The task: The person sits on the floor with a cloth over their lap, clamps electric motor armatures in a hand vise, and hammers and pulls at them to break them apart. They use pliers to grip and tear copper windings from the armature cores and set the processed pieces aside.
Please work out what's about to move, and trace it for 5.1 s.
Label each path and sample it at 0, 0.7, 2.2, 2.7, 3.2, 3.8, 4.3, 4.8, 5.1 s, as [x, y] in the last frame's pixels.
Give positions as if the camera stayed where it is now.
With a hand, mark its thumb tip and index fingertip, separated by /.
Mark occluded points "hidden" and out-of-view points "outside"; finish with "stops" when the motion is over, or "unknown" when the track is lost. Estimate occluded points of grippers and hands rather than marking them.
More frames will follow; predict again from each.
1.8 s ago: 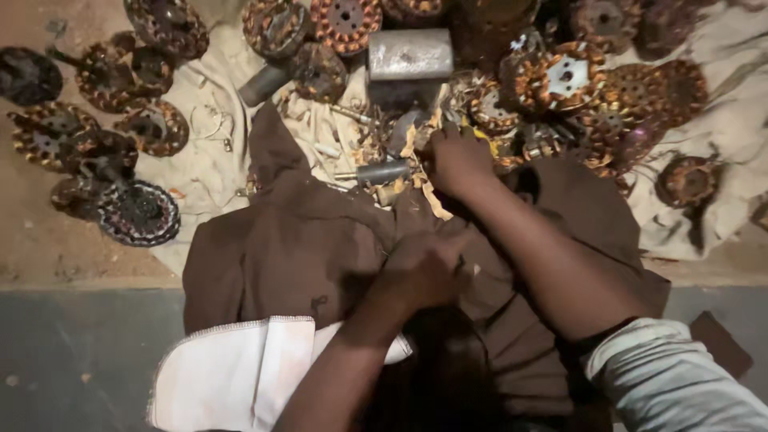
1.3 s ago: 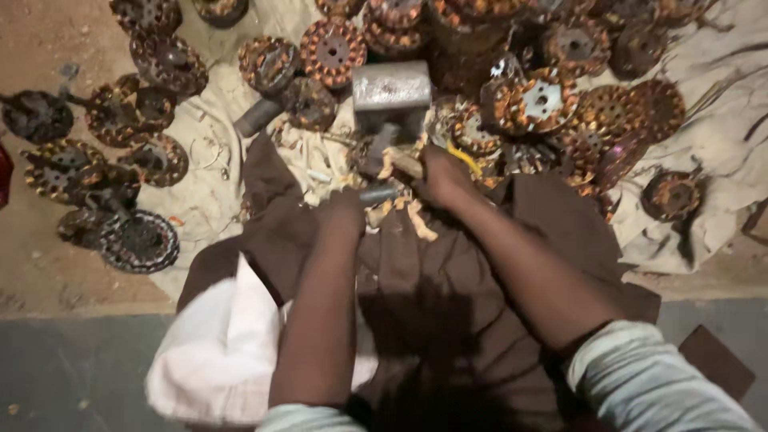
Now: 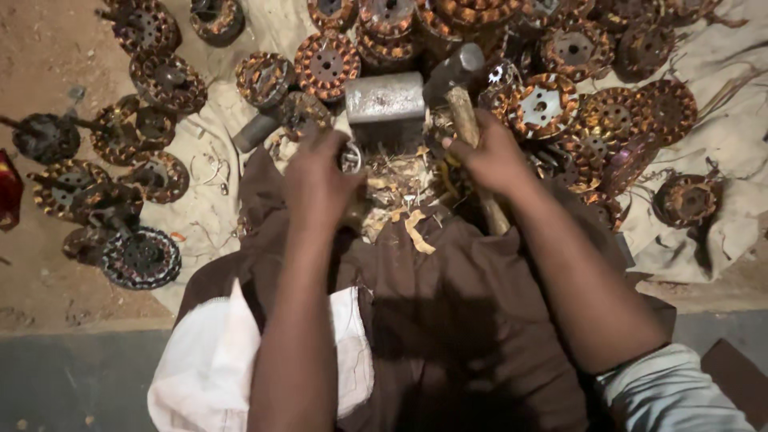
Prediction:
wooden-handled hammer: [466, 120] [462, 143] [455, 158] [444, 144] [447, 169] [423, 215] stops
short steel pipe: [348, 158] [377, 74] [373, 85] [373, 85] [373, 85] [373, 85] [373, 85] [373, 85] hidden
copper-wound motor armature: hidden hidden [84, 19] [249, 80] [261, 227] [373, 278] [447, 288] [437, 267] [440, 268]
T-handled bearing puller: hidden hidden hidden hidden hidden hidden [557, 148] outside [551, 229]
left hand: [363, 172]/[344, 136] [395, 112]/[359, 44] [47, 73]/outside [165, 119]/[267, 36] [244, 252]/[254, 191] [374, 269]/[380, 236] [457, 267]/[436, 254] [439, 237]/[425, 218] [441, 234]/[426, 220]
right hand: [444, 142]/[460, 114] [445, 155]/[452, 144] [437, 166]/[457, 111] [442, 166]/[463, 128] [428, 212]/[435, 185] [531, 146]/[545, 129] [546, 132]/[571, 129] [752, 100]/outside [574, 213]/[538, 192]

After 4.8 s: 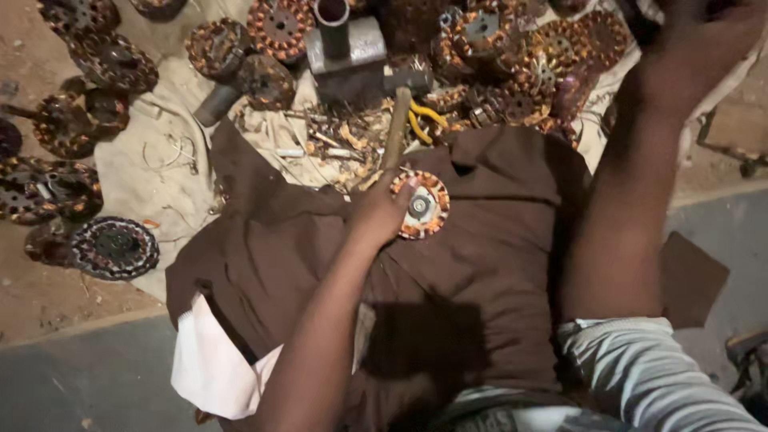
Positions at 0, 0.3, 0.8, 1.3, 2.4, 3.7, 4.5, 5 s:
copper-wound motor armature: [419, 204] [422, 202] [425, 218] [425, 213] [354, 151] [354, 151] [354, 151] [345, 131]
T-handled bearing puller: [684, 14] [517, 150] [487, 173] [462, 186] [455, 207] [452, 213] [445, 225] [459, 208]
left hand: [416, 182]/[399, 170] [418, 179]/[401, 171] [420, 187]/[402, 184] [412, 177]/[405, 185] [432, 151]/[450, 115] [449, 180]/[460, 129] [487, 231]/[484, 142] [384, 142]/[366, 126]
right hand: outside [535, 129]/[501, 118] [478, 157]/[468, 156] [443, 177]/[442, 180] [448, 192]/[435, 204] [445, 242]/[428, 215] [422, 270]/[407, 236] [456, 226]/[432, 193]

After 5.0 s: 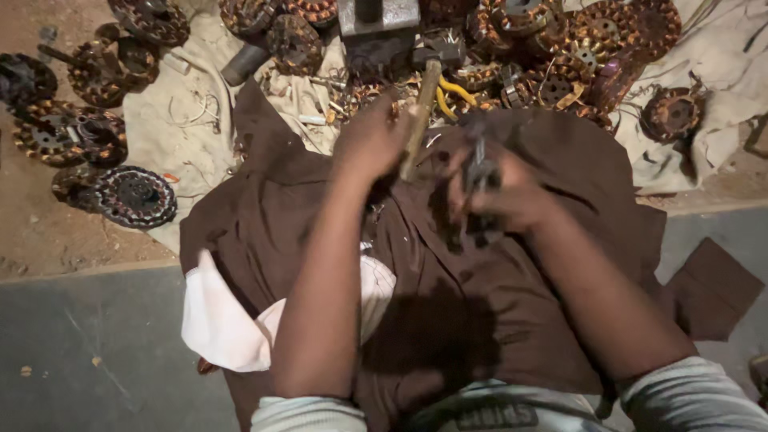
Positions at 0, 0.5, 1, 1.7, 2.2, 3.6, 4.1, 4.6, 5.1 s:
copper-wound motor armature: [370, 103] [370, 103] [423, 111] [435, 190] [443, 201] [440, 203] [444, 194] [454, 194] [457, 194]
T-handled bearing puller: [479, 186] [498, 148] [495, 141] [480, 172] [502, 157] [477, 163] [476, 157] [487, 163] [488, 161]
left hand: [408, 115]/[391, 99] [392, 112]/[388, 91] [373, 85]/[386, 87] [410, 164]/[408, 167] [428, 166]/[419, 175] [451, 179]/[445, 156] [469, 201]/[442, 151] [474, 206]/[456, 163] [476, 204]/[453, 149]
right hand: [474, 203]/[453, 170] [545, 105]/[489, 114] [523, 109]/[506, 112] [447, 171]/[450, 162] [536, 131]/[506, 140] [505, 138]/[475, 141] [585, 130]/[554, 99] [556, 107]/[535, 48] [576, 128]/[530, 72]

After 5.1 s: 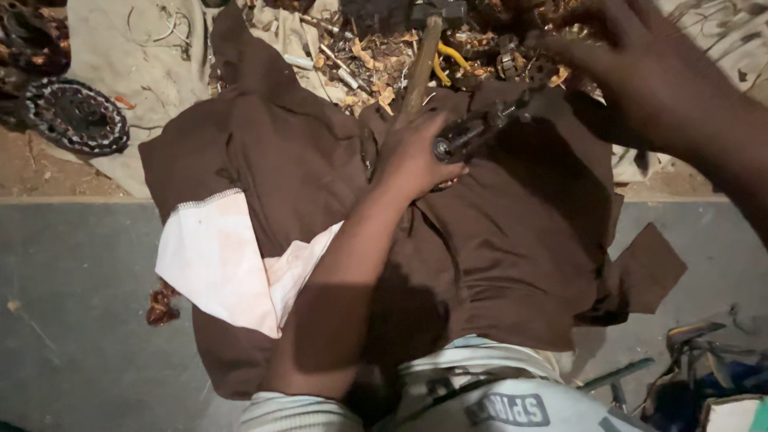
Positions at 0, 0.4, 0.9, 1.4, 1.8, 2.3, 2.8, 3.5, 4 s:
right hand: [575, 94]/[545, 28] [550, 78]/[540, 28] [554, 101]/[549, 72] [549, 110]/[537, 73] [580, 84]/[555, 50] [547, 85]/[549, 77] [556, 82]/[544, 37] [566, 88]/[543, 78] [554, 90]/[536, 48]

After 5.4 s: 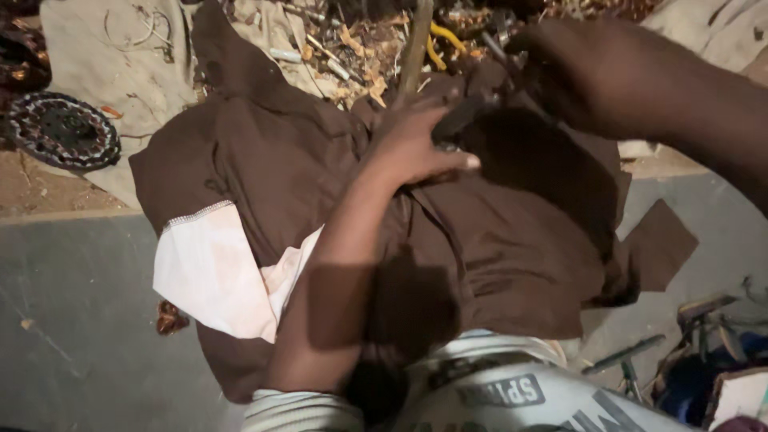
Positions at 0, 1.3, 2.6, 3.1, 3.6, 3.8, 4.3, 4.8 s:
copper-wound motor armature: [439, 156] [431, 166] [415, 163] [427, 169] [425, 167] [431, 167] stops
T-handled bearing puller: [475, 106] [477, 105] [442, 105] [467, 137] [461, 124] [469, 121] [465, 110] [472, 105]
left hand: [469, 165]/[465, 107] [476, 137]/[471, 111] [456, 123]/[454, 100] [481, 163]/[477, 140] [476, 145]/[474, 107] [485, 144]/[473, 108] [479, 128]/[473, 92] [479, 124]/[473, 81]
right hand: [539, 88]/[522, 47] [558, 96]/[512, 53] [491, 116]/[503, 43] [491, 75]/[515, 38] [495, 84]/[513, 27] [507, 133]/[521, 66] [515, 106]/[531, 62] [514, 128]/[541, 56]

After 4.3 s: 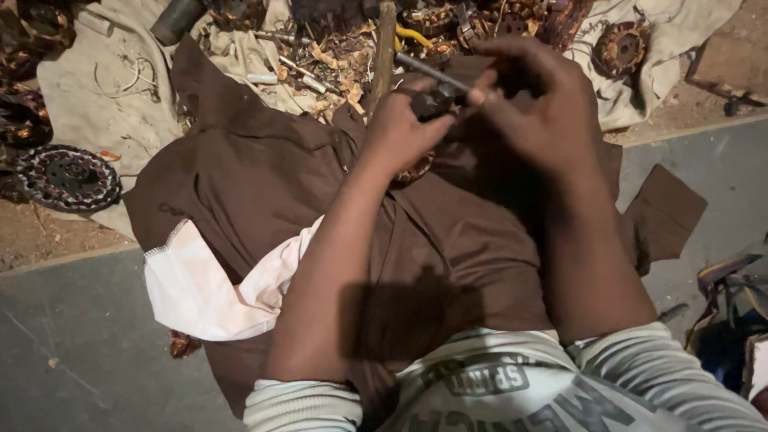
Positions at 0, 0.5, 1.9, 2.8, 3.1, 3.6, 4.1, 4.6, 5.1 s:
copper-wound motor armature: [412, 158] [415, 159] [407, 160] [410, 161] [411, 160] [413, 158] [377, 124] [390, 124] [405, 123]
T-handled bearing puller: [434, 103] [441, 97] [449, 88] [435, 106] [424, 106] [434, 89] [446, 97] [431, 89] [377, 202]
left hand: [455, 119]/[444, 85] [455, 115]/[442, 74] [458, 124]/[443, 75] [460, 138]/[445, 99] [450, 126]/[437, 110] [461, 109]/[430, 90] [448, 132]/[447, 106] [448, 99]/[408, 30] [415, 130]/[410, 124]
right hand: [476, 90]/[485, 45] [482, 112]/[497, 38] [473, 77]/[463, 69] [451, 133]/[516, 2] [425, 99]/outside [479, 75]/[491, 30] [427, 96]/[447, 50] [466, 85]/[415, 59] [369, 215]/[370, 238]

